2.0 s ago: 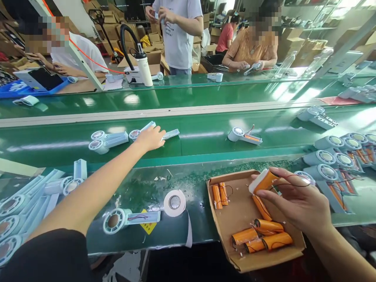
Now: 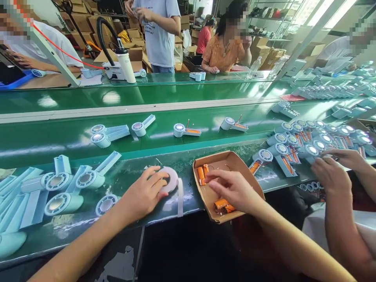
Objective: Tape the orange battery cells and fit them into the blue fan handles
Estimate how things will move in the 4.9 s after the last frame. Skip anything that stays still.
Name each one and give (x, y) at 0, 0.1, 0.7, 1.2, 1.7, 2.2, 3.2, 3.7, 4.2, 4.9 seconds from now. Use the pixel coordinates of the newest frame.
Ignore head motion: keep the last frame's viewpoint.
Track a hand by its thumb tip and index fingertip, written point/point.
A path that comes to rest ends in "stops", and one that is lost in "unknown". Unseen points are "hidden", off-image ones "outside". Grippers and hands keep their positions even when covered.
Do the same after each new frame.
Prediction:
white tape roll: (167, 179) (176, 183) (177, 189) (186, 190) (189, 191) (194, 195) (200, 203) (203, 204) (207, 187) (167, 184)
orange battery cell: (206, 172) (206, 172) (206, 171) (210, 172) (221, 173) (240, 178) (217, 198) (219, 197) (232, 177) (249, 151)
left hand: (162, 193)/(166, 192) (168, 194)/(175, 189) (170, 199)/(178, 195) (180, 200)/(186, 195) (183, 203)/(188, 195) (192, 205)/(196, 198) (185, 205)/(195, 207) (187, 206)/(200, 208) (199, 195)/(208, 193) (182, 139)/(179, 138)
right hand: (204, 188)/(200, 182) (182, 223)/(184, 219) (206, 175)/(208, 169) (220, 173)/(208, 167) (224, 176)/(220, 171) (249, 176)/(239, 175) (214, 221)/(206, 186) (216, 201)/(208, 195) (228, 182)/(225, 173) (245, 152)/(257, 138)

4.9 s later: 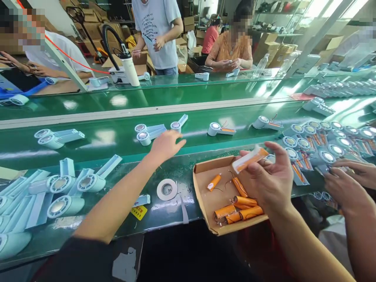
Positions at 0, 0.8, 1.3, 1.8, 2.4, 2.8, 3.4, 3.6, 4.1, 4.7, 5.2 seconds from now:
white tape roll: (167, 190) (167, 190) (167, 190) (167, 190) (174, 194) (174, 195) (182, 203) (186, 211) (185, 208) (192, 198) (165, 181)
orange battery cell: (251, 160) (200, 135) (201, 138) (205, 128) (231, 126) stops
light blue fan housing: (179, 125) (193, 136) (195, 137) (223, 124) stops
orange battery cell: (214, 182) (214, 182) (214, 182) (214, 182) (214, 182) (214, 185) (214, 191) (209, 195) (207, 206) (224, 188) (256, 149)
left hand: (183, 143)/(180, 142) (192, 135)/(195, 135) (197, 133)/(199, 134) (189, 160)/(192, 153) (168, 208)/(176, 201) (167, 210)/(177, 205) (175, 218)/(189, 210) (179, 225)/(192, 217) (174, 218)/(191, 215) (203, 207)/(205, 201) (186, 145)/(186, 144)
right hand: (246, 161)/(261, 145) (199, 137)/(196, 135) (199, 140)/(201, 137) (209, 136)/(201, 130) (183, 251)/(198, 253) (213, 190)/(207, 187) (220, 201)/(223, 201) (222, 213)/(213, 223) (221, 221)/(224, 194) (211, 191)/(214, 179) (249, 155)/(250, 138)

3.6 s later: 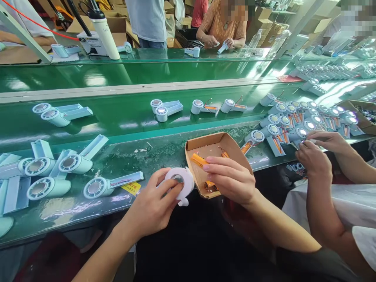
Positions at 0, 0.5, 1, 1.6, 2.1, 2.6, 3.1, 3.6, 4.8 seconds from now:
white tape roll: (179, 183) (178, 179) (185, 169) (157, 159) stops
orange battery cell: (201, 162) (199, 173) (215, 156) (245, 121) (212, 106) (197, 119) (201, 119) (201, 120) (206, 123)
light blue fan housing: (167, 111) (167, 111) (167, 111) (167, 111) (189, 108) (190, 110) (191, 113) (192, 113) (201, 113)
left hand: (173, 194)/(185, 186) (168, 189)/(185, 184) (195, 176)/(198, 170) (177, 124)/(176, 124) (179, 122)/(181, 125) unknown
right hand: (213, 178)/(205, 186) (212, 185)/(216, 160) (203, 160)/(206, 151) (239, 126)/(240, 111) (209, 107)/(208, 101) (195, 122)/(191, 116) (200, 122)/(196, 117) (201, 122)/(198, 120) (208, 121)/(204, 120)

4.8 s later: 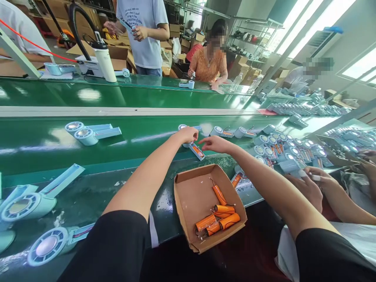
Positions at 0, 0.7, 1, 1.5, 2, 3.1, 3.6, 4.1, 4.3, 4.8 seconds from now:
orange battery cell: (197, 151) (202, 150) (204, 149) (206, 150) (209, 148) (199, 144) (195, 148) (199, 156) (197, 154) (200, 154)
light blue fan housing: (193, 146) (197, 146) (199, 146) (202, 145) (204, 144) (192, 140) (187, 145) (191, 155) stops
left hand: (192, 141)/(195, 141) (196, 140)/(199, 141) (198, 141)/(201, 141) (203, 140)/(205, 140) (205, 140)/(208, 140) (190, 134)/(191, 136) (185, 138)/(186, 141) (191, 145)/(192, 146) (192, 144)/(192, 145) (191, 147)/(193, 146)
right hand: (199, 150)/(195, 148) (201, 148)/(199, 149) (203, 145)/(202, 148) (205, 139)/(205, 141) (208, 151)/(212, 152) (200, 150)/(193, 143) (195, 147)/(191, 148) (192, 149)/(196, 153) (193, 157)/(199, 159) (194, 153)/(205, 158)

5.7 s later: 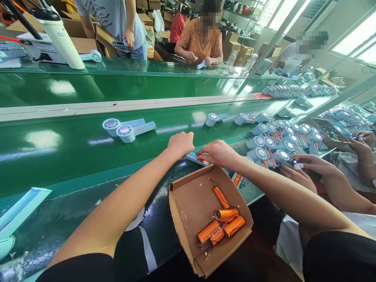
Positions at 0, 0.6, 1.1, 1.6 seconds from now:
orange battery cell: (203, 159) (208, 142) (212, 127) (212, 127)
light blue fan housing: (192, 157) (191, 142) (204, 127) (204, 127)
light blue fan housing: (214, 119) (214, 119) (214, 119) (252, 105)
light blue fan housing: (133, 132) (133, 132) (133, 132) (141, 136)
light blue fan housing: (119, 125) (119, 125) (119, 125) (133, 129)
left hand: (188, 146)/(189, 142) (186, 132)/(184, 135) unknown
right hand: (197, 156)/(197, 157) (188, 143)/(186, 144) (203, 113)/(205, 107) (213, 115)/(211, 106)

